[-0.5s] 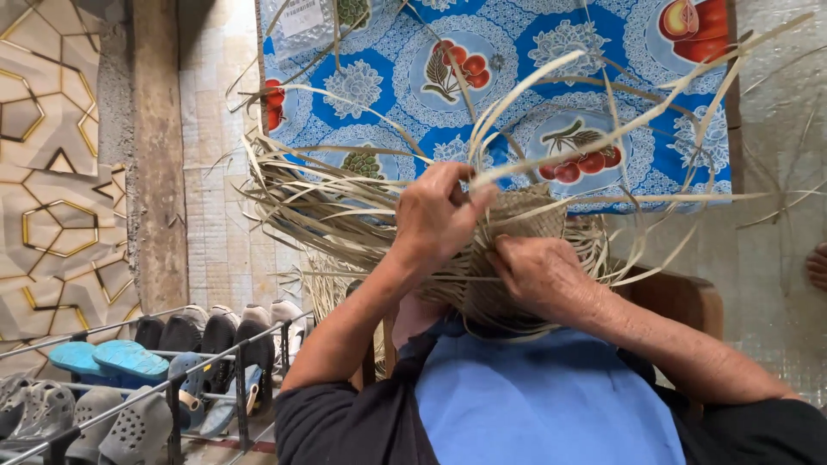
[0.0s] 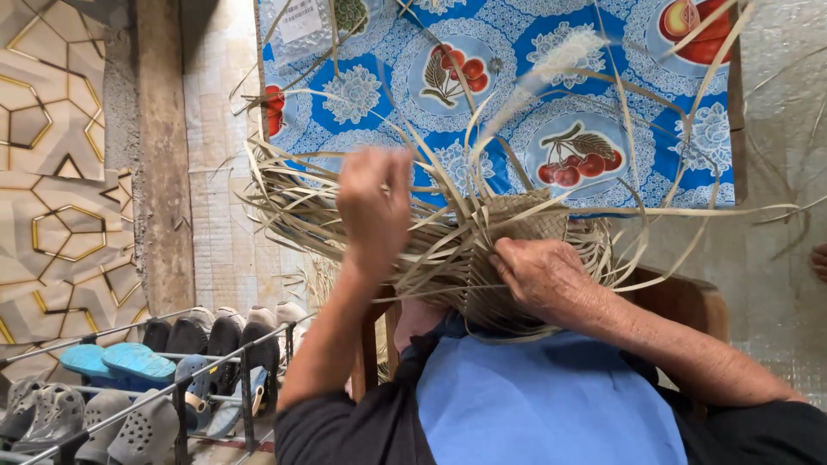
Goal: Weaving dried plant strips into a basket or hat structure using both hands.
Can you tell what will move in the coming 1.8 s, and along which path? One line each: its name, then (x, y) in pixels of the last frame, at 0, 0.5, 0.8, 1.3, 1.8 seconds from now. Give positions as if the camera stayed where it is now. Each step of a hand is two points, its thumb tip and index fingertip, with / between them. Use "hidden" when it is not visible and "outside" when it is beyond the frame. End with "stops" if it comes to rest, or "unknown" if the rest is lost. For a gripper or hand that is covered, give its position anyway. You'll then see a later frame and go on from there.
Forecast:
left hand: (405, 149)/(407, 167) (490, 218)/(480, 213) (491, 221)/(456, 205) (473, 209)/(471, 199) (480, 199)/(481, 190)
right hand: (491, 262)/(510, 267) (510, 215)/(510, 199) (490, 213)/(481, 210) (490, 212)/(485, 207) (485, 220)/(479, 210)

